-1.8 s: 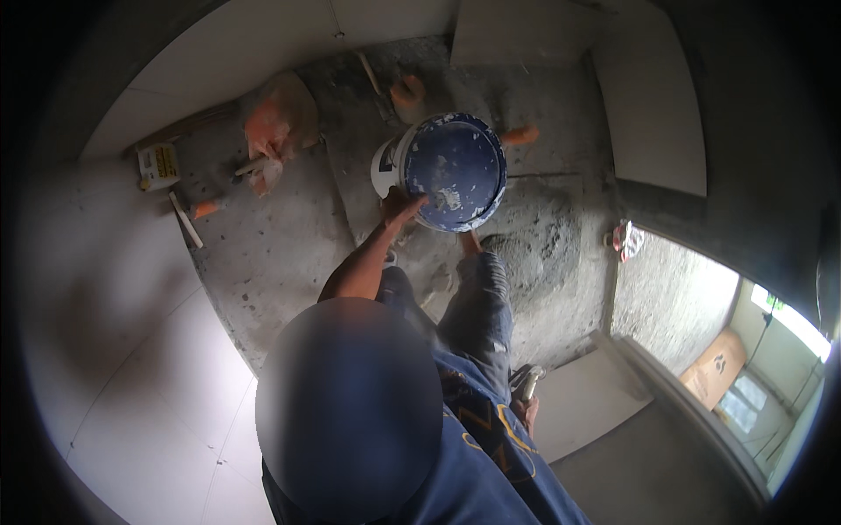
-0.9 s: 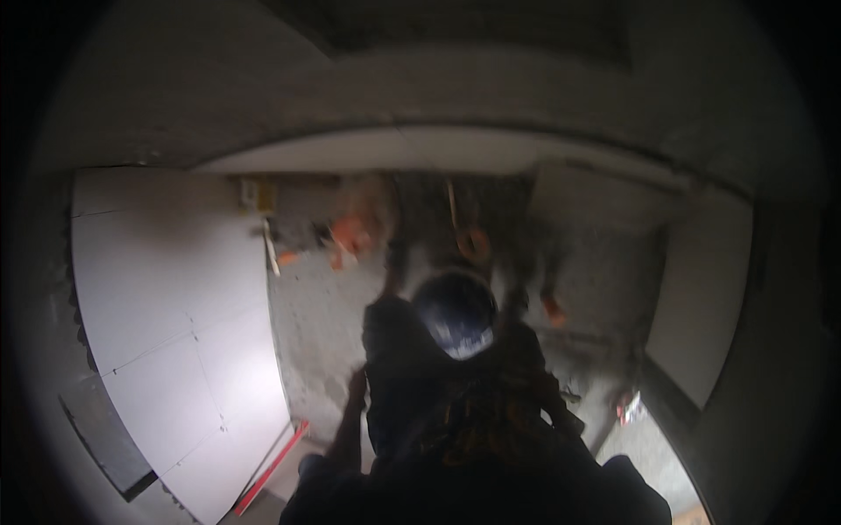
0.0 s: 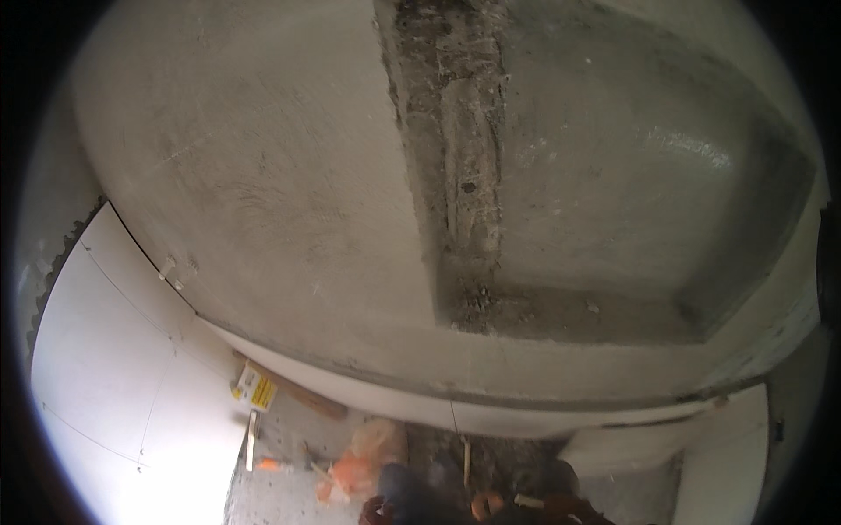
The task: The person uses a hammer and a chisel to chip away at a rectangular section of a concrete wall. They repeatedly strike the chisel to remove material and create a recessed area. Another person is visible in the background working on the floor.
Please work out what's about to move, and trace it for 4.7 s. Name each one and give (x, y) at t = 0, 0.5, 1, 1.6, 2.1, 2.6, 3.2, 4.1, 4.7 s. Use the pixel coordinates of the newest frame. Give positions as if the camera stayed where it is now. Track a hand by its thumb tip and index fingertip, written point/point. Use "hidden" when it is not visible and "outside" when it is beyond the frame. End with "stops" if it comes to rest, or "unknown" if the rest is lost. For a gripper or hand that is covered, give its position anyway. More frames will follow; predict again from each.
claw hammer with wooden handle: hidden hidden (494, 459) (457, 469) (427, 463) (335, 411) (180, 328) hidden (817, 345)
nail chisel with white pipe handle: (528, 501) (504, 489) (504, 461) (468, 494) (487, 481) (593, 362) (542, 97) (486, 86) (487, 94)
left hand: (396, 502)/(392, 496) (410, 485)/(402, 475) (508, 515)/(505, 499) (470, 519)/(464, 509) (449, 507)/(450, 506) (370, 464)/(369, 443) (257, 435)/(203, 355) unknown
right hand: (533, 481)/(542, 471) (510, 482)/(521, 477) (487, 473)/(492, 471) (462, 511)/(460, 501) (496, 511)/(504, 494) (596, 430)/(611, 389) (561, 195)/(550, 157) (480, 171)/(484, 131) (474, 172)/(491, 129)

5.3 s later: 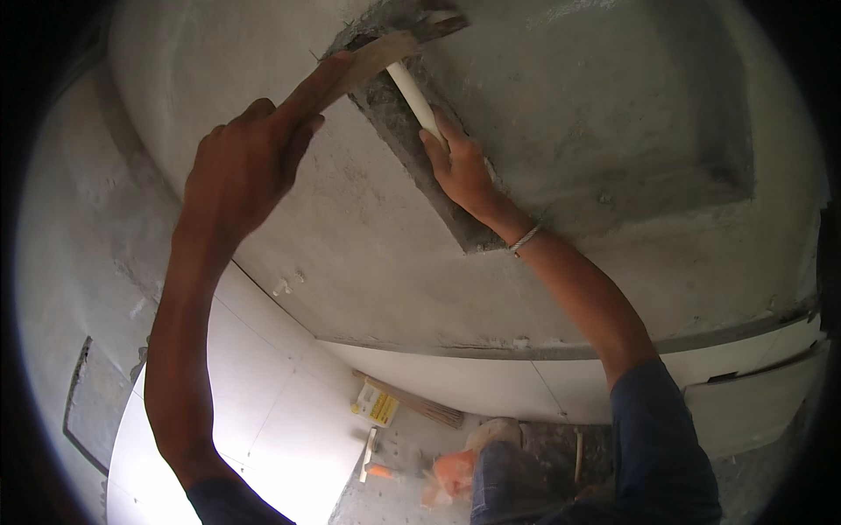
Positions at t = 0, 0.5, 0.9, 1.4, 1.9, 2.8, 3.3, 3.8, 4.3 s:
claw hammer with wooden handle: (378, 55) (376, 38) (358, 52) (335, 60) (336, 69) (296, 102) (225, 177) (234, 134) (301, 37)
nail chisel with white pipe handle: (414, 98) (411, 95) (412, 94) (410, 90) (414, 93) (401, 83) (419, 71) (413, 73) (406, 79)
left hand: (306, 128)/(332, 59) (301, 96)/(339, 30) (304, 108)/(335, 44) (293, 119)/(311, 58) (292, 137)/(305, 76) (290, 155)/(275, 106) (231, 249)/(213, 201) (225, 230)/(199, 167) (281, 99)/(270, 15)
right hand: (425, 133)/(430, 106) (424, 133)/(431, 109) (424, 133)/(431, 109) (427, 133)/(432, 105) (427, 132)/(438, 104) (436, 122)/(439, 94) (447, 132)/(455, 109) (420, 115)/(430, 94) (416, 126)/(428, 104)

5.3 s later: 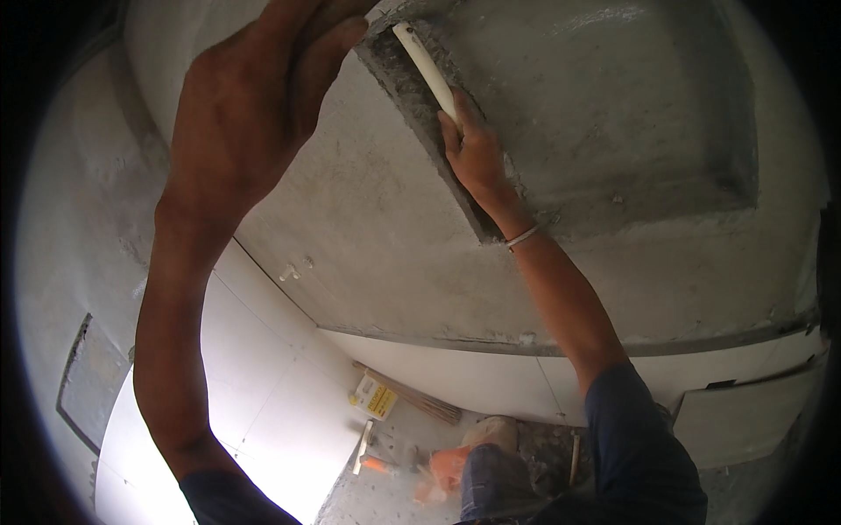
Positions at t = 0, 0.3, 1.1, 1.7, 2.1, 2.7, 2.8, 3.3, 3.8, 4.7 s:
claw hammer with wooden handle: (335, 13) (374, 57) (229, 39) (342, 66) (316, 40) (348, 59) (352, 33) (326, 37) (318, 44) (344, 68)
left hand: (363, 30)/outside (323, 109)/(339, 43) (234, 66)/outside (317, 111)/(308, 57) (325, 81)/(296, 15) (310, 117)/(308, 60) (314, 84)/(306, 22) (304, 89)/(272, 72) (304, 95)/(272, 88) (317, 118)/(293, 100)

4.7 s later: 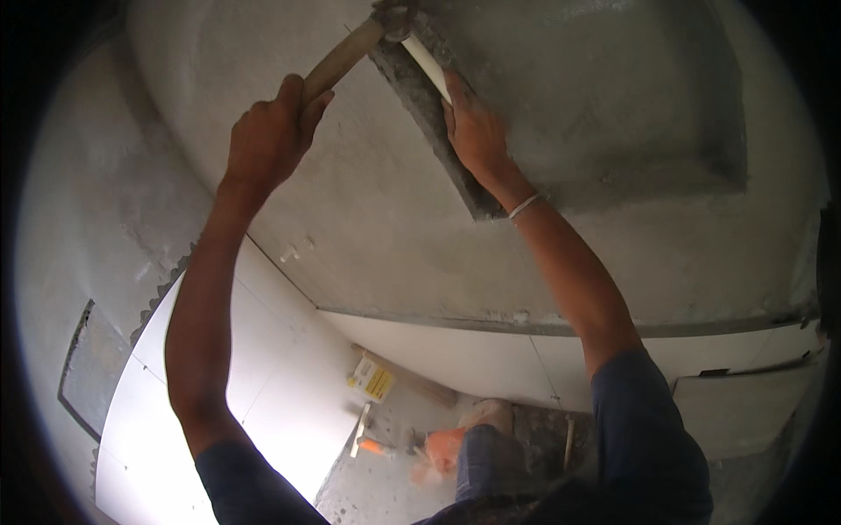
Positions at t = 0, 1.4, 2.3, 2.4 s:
claw hammer with wooden handle: (344, 56) hidden (409, 373) (426, 377)
nail chisel with white pipe handle: (426, 62) (421, 63) (503, 87) (502, 89)
left hand: (319, 103)/(296, 87) (352, 11)/outside (427, 393)/(432, 398) (443, 405)/(446, 409)
right hand: (446, 104)/(453, 68) (456, 117)/(454, 88) (516, 138)/(523, 125) (517, 138)/(524, 126)

